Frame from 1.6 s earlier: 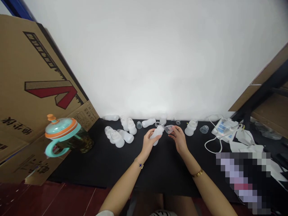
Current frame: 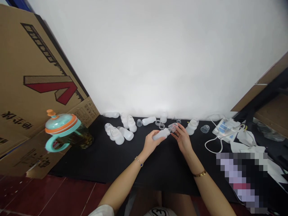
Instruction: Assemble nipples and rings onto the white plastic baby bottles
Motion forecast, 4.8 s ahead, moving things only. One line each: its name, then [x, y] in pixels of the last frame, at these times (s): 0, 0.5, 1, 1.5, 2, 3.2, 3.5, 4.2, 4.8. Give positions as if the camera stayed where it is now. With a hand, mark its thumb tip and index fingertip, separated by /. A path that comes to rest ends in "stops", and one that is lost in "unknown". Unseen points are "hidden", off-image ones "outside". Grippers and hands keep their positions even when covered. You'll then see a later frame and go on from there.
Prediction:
clear dome bottle cap: [173, 128] [170, 129] [170, 129] [170, 129] [170, 129] [169, 129] [169, 129] [168, 128] [166, 128]
right hand: [176, 126]/[177, 123] [175, 127]/[175, 124] [173, 128]/[174, 124] [174, 127]/[174, 124] [173, 128]/[174, 124] [172, 129]/[173, 124] [172, 129]/[172, 124] [170, 130]/[171, 124] [163, 140]/[168, 121]

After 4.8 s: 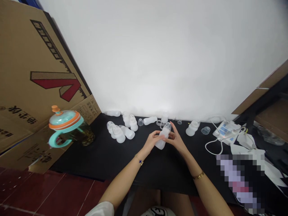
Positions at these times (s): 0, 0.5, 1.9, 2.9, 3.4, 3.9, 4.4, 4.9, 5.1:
right hand: [164, 140]/[170, 122] [170, 132]/[171, 122] [169, 131]/[172, 122] [168, 133]/[171, 121] stops

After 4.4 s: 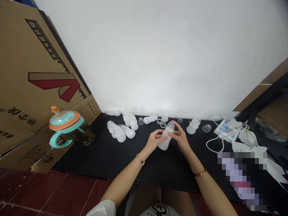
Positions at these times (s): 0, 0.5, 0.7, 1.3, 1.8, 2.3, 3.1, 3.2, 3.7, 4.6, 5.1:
clear dome bottle cap: [171, 127] [171, 127] [171, 127] [171, 127] [164, 129] stops
left hand: [168, 137]/[166, 133] [168, 137]/[166, 133] [168, 138]/[166, 133] [167, 136]/[166, 133] [169, 141]/[163, 125] [170, 141]/[167, 130] stops
right hand: [169, 132]/[172, 121] [169, 133]/[172, 121] [170, 133]/[172, 121] [169, 132]/[171, 121] [162, 146]/[167, 122] [162, 147]/[166, 123] stops

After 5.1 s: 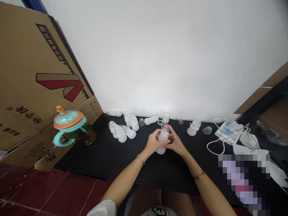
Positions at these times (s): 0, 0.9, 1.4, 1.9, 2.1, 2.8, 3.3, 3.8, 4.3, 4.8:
white baby bottle with nipple: [162, 142] [162, 142] [162, 141] [160, 138] [159, 134] [145, 126] [143, 126] [139, 126] [136, 124] [136, 126]
clear dome bottle cap: [165, 131] [165, 131] [165, 131] [162, 127] [160, 125] [146, 122] [144, 123] [139, 121] [135, 120] [135, 120]
left hand: [170, 142]/[166, 132] [170, 142]/[166, 133] [170, 142]/[166, 132] [167, 137]/[163, 128] [165, 135]/[159, 126] [149, 126]/[146, 122] [147, 126]/[142, 122] [142, 126]/[135, 121] [141, 125]/[130, 118] [153, 129]/[152, 122]
right hand: [162, 147]/[166, 124] [163, 148]/[166, 125] [162, 147]/[166, 125] [161, 141]/[167, 123] [161, 140]/[164, 124] [161, 140]/[159, 132] [161, 140]/[159, 133] [162, 140]/[159, 133] [162, 139]/[160, 134] [167, 135]/[165, 131]

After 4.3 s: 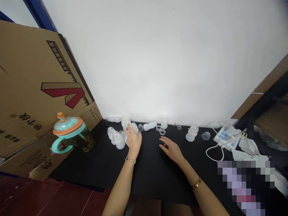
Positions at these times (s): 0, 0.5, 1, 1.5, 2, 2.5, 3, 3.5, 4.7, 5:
translucent screw ring: [162, 132] [162, 132] [162, 132] [162, 131] [160, 139] [158, 141] [158, 142] stops
open white baby bottle: [150, 125] [150, 125] [150, 125] [150, 125] [150, 125] [150, 125] [148, 125] [155, 130] stops
open white baby bottle: [164, 123] [164, 123] [164, 123] [164, 123] [164, 123] [164, 123] [164, 123] hidden [167, 129] [168, 131]
left hand: [139, 131]/[129, 124] [152, 135]/[150, 127] [154, 140]/[155, 141] [154, 139]/[154, 139] [162, 143]/[161, 135] [160, 145]/[158, 140] [162, 144]/[157, 136] [155, 136]/[151, 130] [154, 136]/[150, 131] [156, 138]/[151, 130]
right hand: [161, 145]/[158, 140] [166, 141]/[164, 137] [172, 134]/[171, 133] [163, 134]/[162, 134] [162, 134]/[161, 139] [158, 128]/[156, 124] [154, 129]/[153, 123] [155, 131]/[155, 124] [166, 129]/[169, 125] [167, 132]/[173, 124]

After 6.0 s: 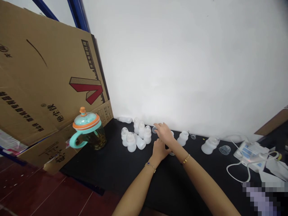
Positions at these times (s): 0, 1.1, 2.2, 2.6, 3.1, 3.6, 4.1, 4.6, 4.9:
clear dome bottle cap: [155, 130] [192, 150] stops
capped white baby bottle: [140, 142] [138, 140] [150, 184] [149, 154] [143, 145] stops
left hand: [171, 147]/[166, 139] [142, 150]/[145, 141] [154, 166]/[143, 159] [154, 152]/[147, 141] [149, 145]/[142, 136] [127, 111]/[126, 108] [131, 119]/[129, 120] unknown
right hand: [157, 129]/[153, 126] [191, 150]/[191, 144] [192, 152]/[191, 145] stops

